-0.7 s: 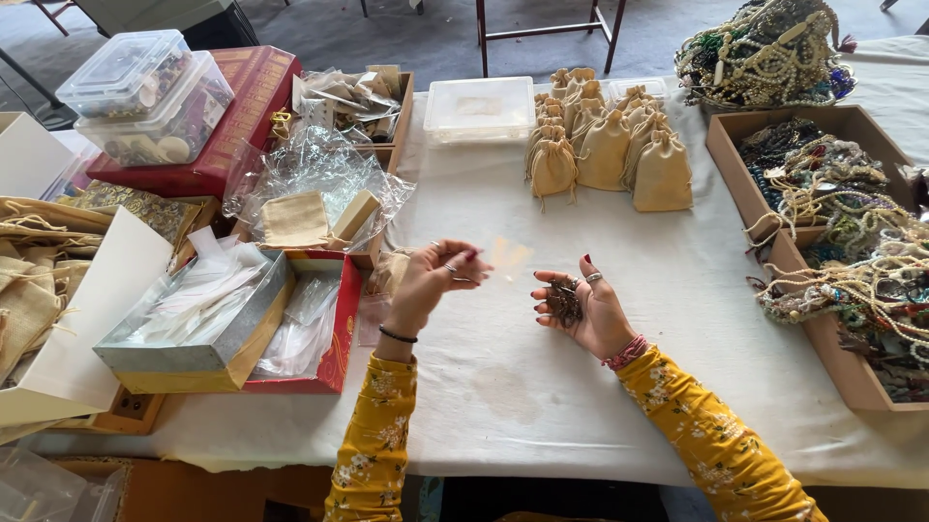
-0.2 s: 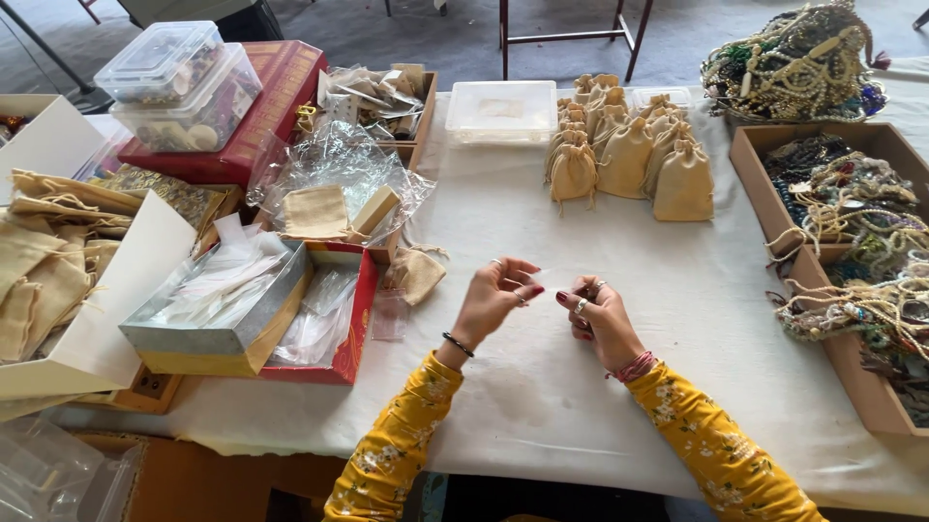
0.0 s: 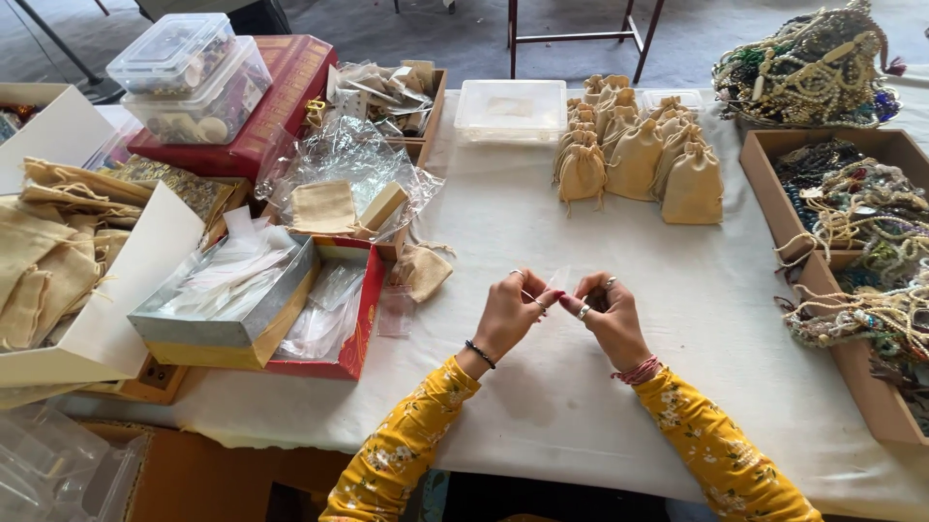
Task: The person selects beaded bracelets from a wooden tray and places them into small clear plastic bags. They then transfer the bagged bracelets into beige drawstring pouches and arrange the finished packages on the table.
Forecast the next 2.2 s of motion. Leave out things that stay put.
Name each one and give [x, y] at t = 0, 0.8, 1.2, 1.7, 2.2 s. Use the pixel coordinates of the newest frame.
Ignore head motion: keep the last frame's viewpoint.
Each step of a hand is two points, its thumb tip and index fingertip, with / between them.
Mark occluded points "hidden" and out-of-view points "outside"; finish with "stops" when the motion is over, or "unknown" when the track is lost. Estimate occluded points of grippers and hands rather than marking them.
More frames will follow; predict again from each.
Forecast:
small clear plastic bag: [556, 284] [555, 288] [567, 304] [576, 307] [577, 296]
dark brown beaded bracelet: [595, 302] [593, 307] [604, 306] [600, 317] [601, 328]
left hand: [557, 294]/[545, 293] [563, 306]/[550, 308] [561, 302]/[548, 312] [576, 324]/[564, 326] [575, 328]/[576, 291]
right hand: [570, 298]/[587, 292] [571, 308]/[573, 305] [583, 302]/[586, 298] [577, 317]/[563, 304] [584, 316]/[567, 296]

